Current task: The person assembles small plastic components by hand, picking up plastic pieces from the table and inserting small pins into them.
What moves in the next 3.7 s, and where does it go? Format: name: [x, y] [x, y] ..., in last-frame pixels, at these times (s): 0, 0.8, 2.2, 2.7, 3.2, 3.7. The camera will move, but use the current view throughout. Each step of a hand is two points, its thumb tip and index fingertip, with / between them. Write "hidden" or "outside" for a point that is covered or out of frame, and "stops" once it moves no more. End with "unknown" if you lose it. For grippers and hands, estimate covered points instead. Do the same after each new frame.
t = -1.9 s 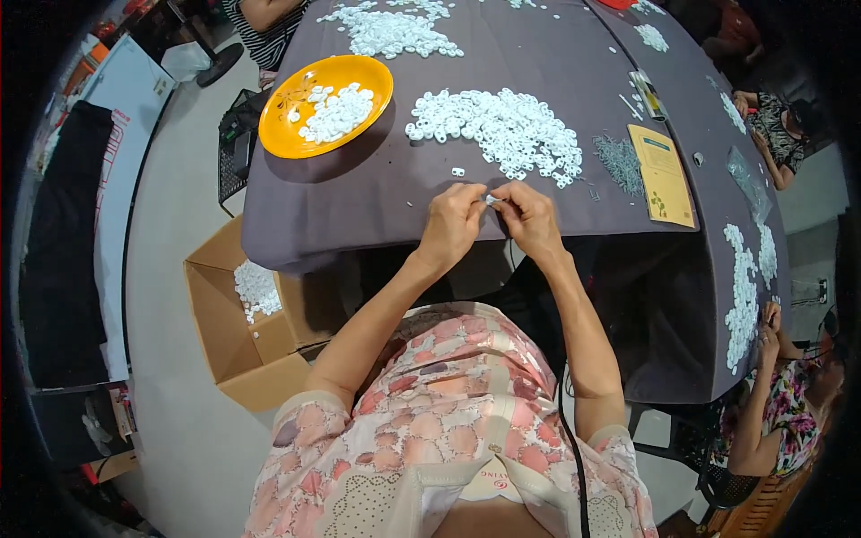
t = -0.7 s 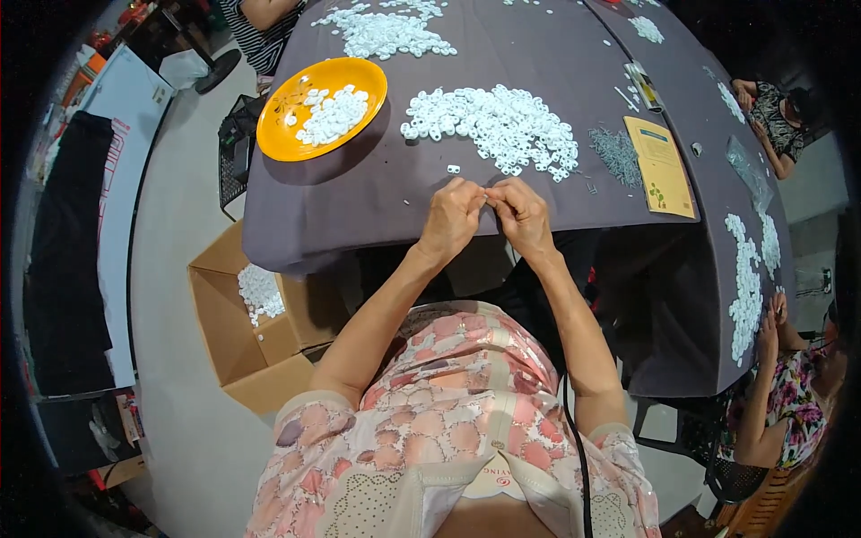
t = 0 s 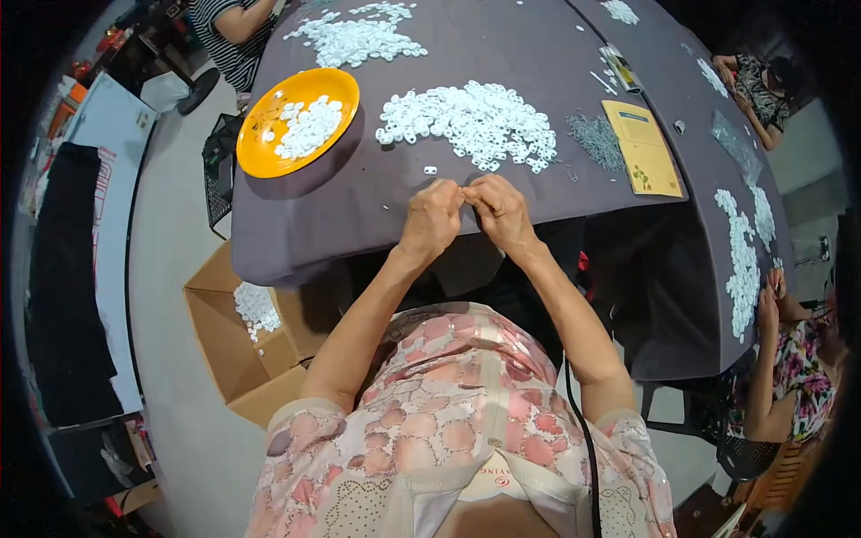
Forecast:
left hand: [459, 194]/[452, 200] [456, 191]/[457, 193] [453, 191]/[456, 194] [453, 190]/[454, 195] [320, 125]/[319, 129] [432, 171]/[431, 164]
right hand: [472, 196]/[472, 193] [471, 200]/[468, 186] [571, 172]/[575, 172] [533, 170]/[531, 165] [528, 177]/[525, 170] [526, 177]/[524, 169]

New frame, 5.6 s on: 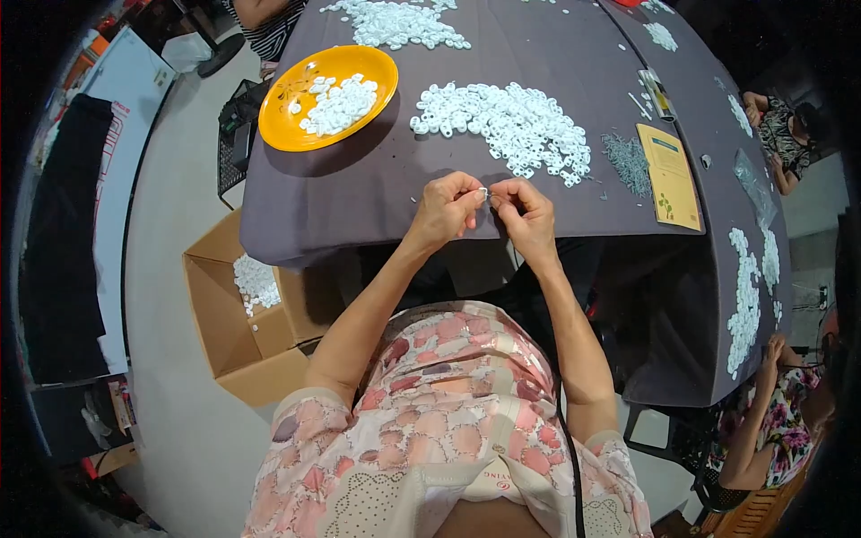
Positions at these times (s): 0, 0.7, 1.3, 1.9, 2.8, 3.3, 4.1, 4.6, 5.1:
white slotted plastic piece: [483, 192] [489, 197] [470, 175] [465, 171] [467, 171] [468, 177] [474, 178] stops
small metal pin: [490, 194] [493, 197] [478, 175] hidden hidden hidden [481, 179] stops
left hand: [481, 194]/[481, 197] [486, 198]/[488, 200] [469, 176]/[472, 178] [463, 172]/[467, 174] [465, 170]/[469, 173] [465, 176]/[468, 179] [472, 178]/[474, 178] stops
right hand: [502, 201]/[495, 191] [495, 197]/[495, 188] [457, 133]/[446, 117] [495, 172]/[481, 160] [496, 179]/[493, 166] [500, 187]/[505, 182] [503, 181]/[497, 173] stops

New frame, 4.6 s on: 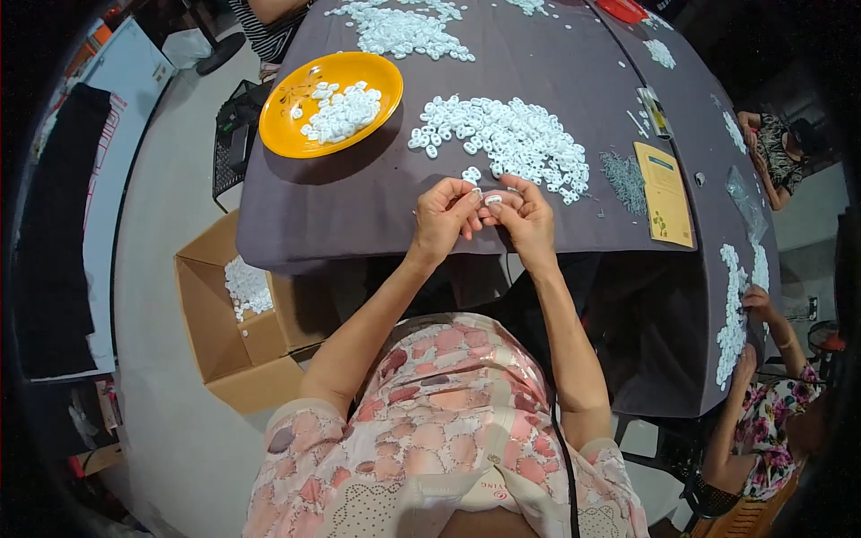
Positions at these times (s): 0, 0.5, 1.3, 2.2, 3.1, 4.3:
white slotted plastic piece: [478, 191] [481, 195] [486, 196] [498, 216] [495, 216] hidden
white oval plastic cap: [492, 199] [497, 197] [489, 195] [502, 216] [495, 216] hidden
left hand: [475, 193]/[477, 193] [479, 196]/[480, 196] [480, 199]/[483, 202] [487, 213]/[492, 201] [487, 217]/[490, 210] [490, 218]/[483, 222]
right hand: [496, 200]/[494, 185] [499, 200]/[494, 185] [492, 200]/[490, 188] [510, 219]/[502, 207] [507, 222]/[504, 210] [504, 224]/[501, 216]

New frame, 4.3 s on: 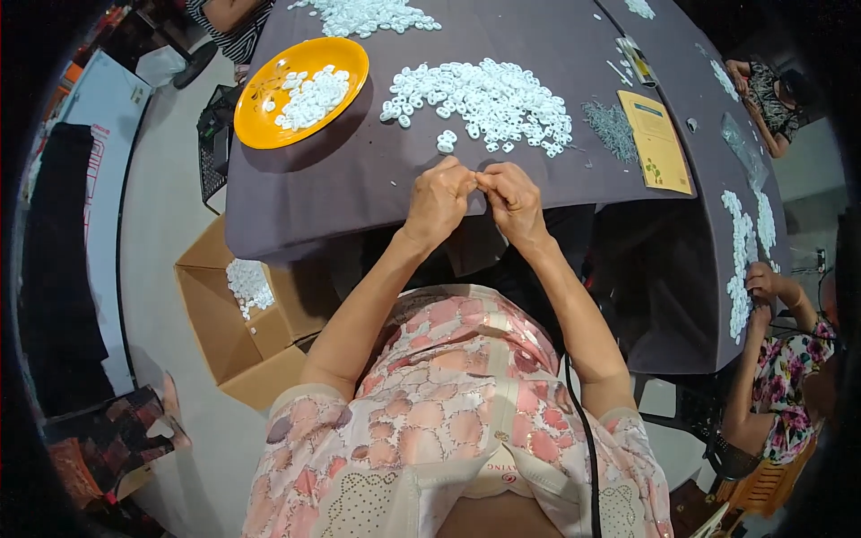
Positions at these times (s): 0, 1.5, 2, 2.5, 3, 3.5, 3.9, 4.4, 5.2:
white slotted plastic piece: hidden [471, 179] [435, 148] [437, 155] [363, 103] hidden hidden hidden hidden
white oval plastic cap: hidden [473, 179] [435, 148] [437, 155] [363, 103] hidden hidden hidden hidden
small metal pin: hidden hidden hidden hidden hidden hidden [586, 163] [578, 153] [525, 158]
left hand: [471, 180]/[466, 185] [464, 179]/[464, 178] [426, 148]/[433, 151] [430, 153]/[435, 156] [360, 109]/[362, 110] [408, 136]/[406, 127] [438, 154]/[439, 146] stops
right hand: [487, 184]/[482, 176] [506, 196]/[504, 189] [519, 192]/[514, 184] [516, 196]/[512, 185] [520, 198]/[517, 186] [531, 195]/[526, 187] [595, 175]/[593, 167] [588, 168]/[586, 160] [535, 160]/[539, 159]

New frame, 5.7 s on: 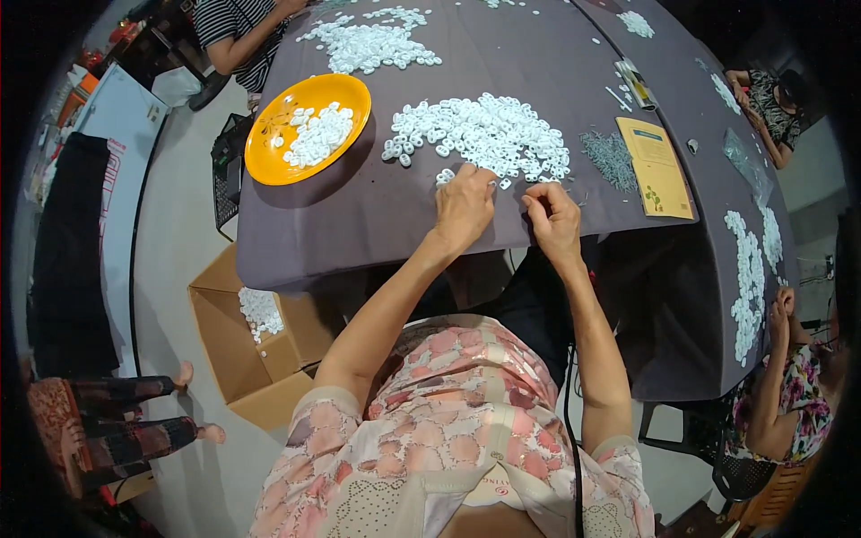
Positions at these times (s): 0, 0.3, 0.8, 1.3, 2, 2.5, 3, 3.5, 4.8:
left hand: [489, 188]/[490, 181] [497, 189]/[497, 184] [496, 190]/[496, 187] [517, 196]/[514, 193] [513, 197]/[509, 194] [507, 199]/[511, 199] [502, 195]/[505, 182] [492, 190]/[497, 181] [505, 190]/[502, 187]

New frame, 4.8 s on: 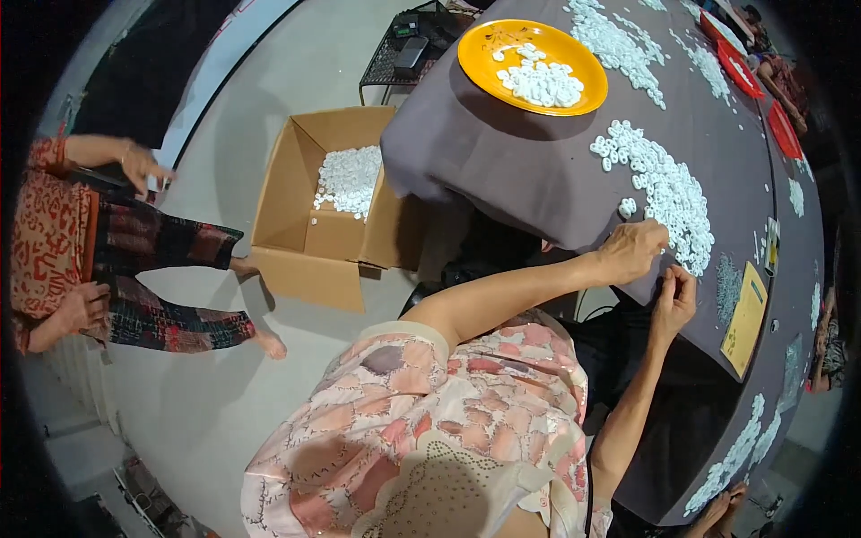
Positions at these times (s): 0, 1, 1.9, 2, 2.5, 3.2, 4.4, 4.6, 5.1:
left hand: [656, 249]/[656, 245] [658, 246]/[661, 243] [647, 248]/[654, 247] [647, 249]/[653, 248] [645, 253]/[652, 251] [644, 260]/[650, 259] [644, 234]/[649, 229] [643, 237]/[648, 233] [645, 259]/[649, 254]

